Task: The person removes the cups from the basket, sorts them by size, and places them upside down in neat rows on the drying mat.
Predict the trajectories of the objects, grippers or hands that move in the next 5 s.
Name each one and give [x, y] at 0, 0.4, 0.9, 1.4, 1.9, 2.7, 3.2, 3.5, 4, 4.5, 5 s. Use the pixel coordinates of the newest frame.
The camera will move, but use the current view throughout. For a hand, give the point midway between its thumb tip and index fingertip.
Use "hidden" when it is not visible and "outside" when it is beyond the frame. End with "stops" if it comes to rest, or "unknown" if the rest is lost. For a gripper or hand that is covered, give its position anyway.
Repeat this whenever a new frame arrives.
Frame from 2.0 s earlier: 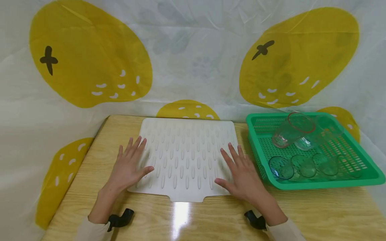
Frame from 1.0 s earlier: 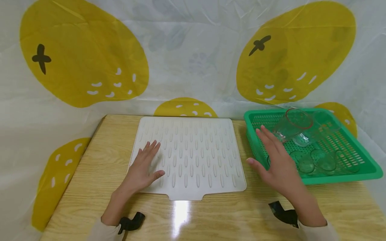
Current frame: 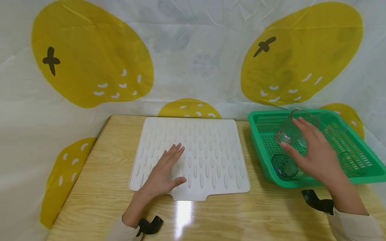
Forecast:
tall pink transparent cup: [294, 127] [294, 127] [294, 127] [294, 127] [293, 130] [299, 126] [292, 130] [279, 134] [260, 143] [252, 150] [250, 152]
left hand: [187, 163] [193, 163] [202, 163] [208, 162] [215, 163] [223, 157] [226, 155] [230, 158] [235, 160] stops
right hand: [294, 133] [301, 128] [302, 126] [302, 126] [306, 127] [325, 120] [323, 127] [312, 135] [294, 145] [287, 152] [285, 156]

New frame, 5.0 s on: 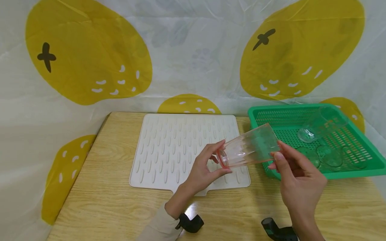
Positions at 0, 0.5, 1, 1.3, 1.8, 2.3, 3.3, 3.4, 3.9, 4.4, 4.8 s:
tall pink transparent cup: [249, 147] [243, 149] [237, 150] [227, 147] [222, 153] [222, 157] [220, 161] [220, 161] [218, 159] [218, 151] [217, 145]
left hand: [232, 157] [225, 157] [217, 155] [208, 153] [208, 155] [212, 157] [212, 158] [212, 157] [205, 156] [171, 152] [154, 160]
right hand: [284, 150] [279, 152] [276, 152] [262, 158] [242, 161] [229, 167] [223, 174] [223, 173] [223, 172] [222, 161] [222, 154]

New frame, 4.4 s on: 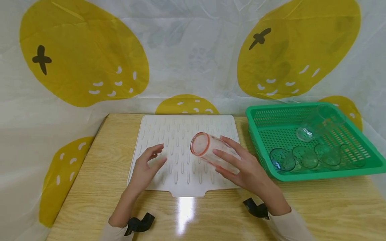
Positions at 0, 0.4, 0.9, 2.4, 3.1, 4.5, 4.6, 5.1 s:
tall pink transparent cup: [215, 151] [213, 145] [208, 138] [165, 112] [156, 108] [158, 113] stops
left hand: [168, 153] [152, 161] [149, 163] [145, 174] stops
right hand: [219, 162] [219, 154] [215, 146] [173, 114] [162, 110] [163, 113] stops

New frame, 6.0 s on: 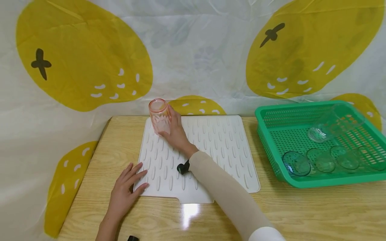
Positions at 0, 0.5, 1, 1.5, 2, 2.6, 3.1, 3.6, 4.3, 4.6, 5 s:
right hand: [167, 119] [168, 119] [172, 118] [187, 124] [212, 133] [259, 131] [309, 124] [328, 118] [347, 113] [351, 113] [349, 118]

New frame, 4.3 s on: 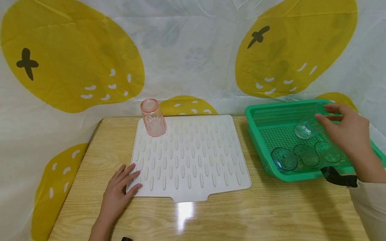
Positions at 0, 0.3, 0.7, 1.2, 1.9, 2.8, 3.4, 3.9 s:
right hand: [329, 110] [332, 110] [331, 115] [327, 115] [334, 110] [340, 104] [337, 102] [325, 106]

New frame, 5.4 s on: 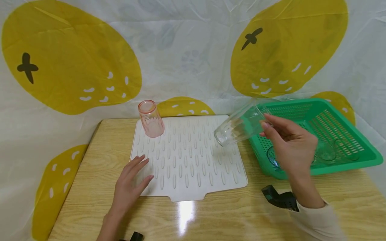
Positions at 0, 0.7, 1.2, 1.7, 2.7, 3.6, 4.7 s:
tall clear cup: [239, 125] [218, 136] [208, 144] [204, 146] [206, 152] [202, 160] [202, 165]
left hand: [155, 169] [188, 160] [194, 159] [196, 159] [191, 163] [189, 165] [191, 167]
right hand: [271, 122] [244, 135] [235, 143] [233, 145] [239, 147] [210, 163] [204, 178]

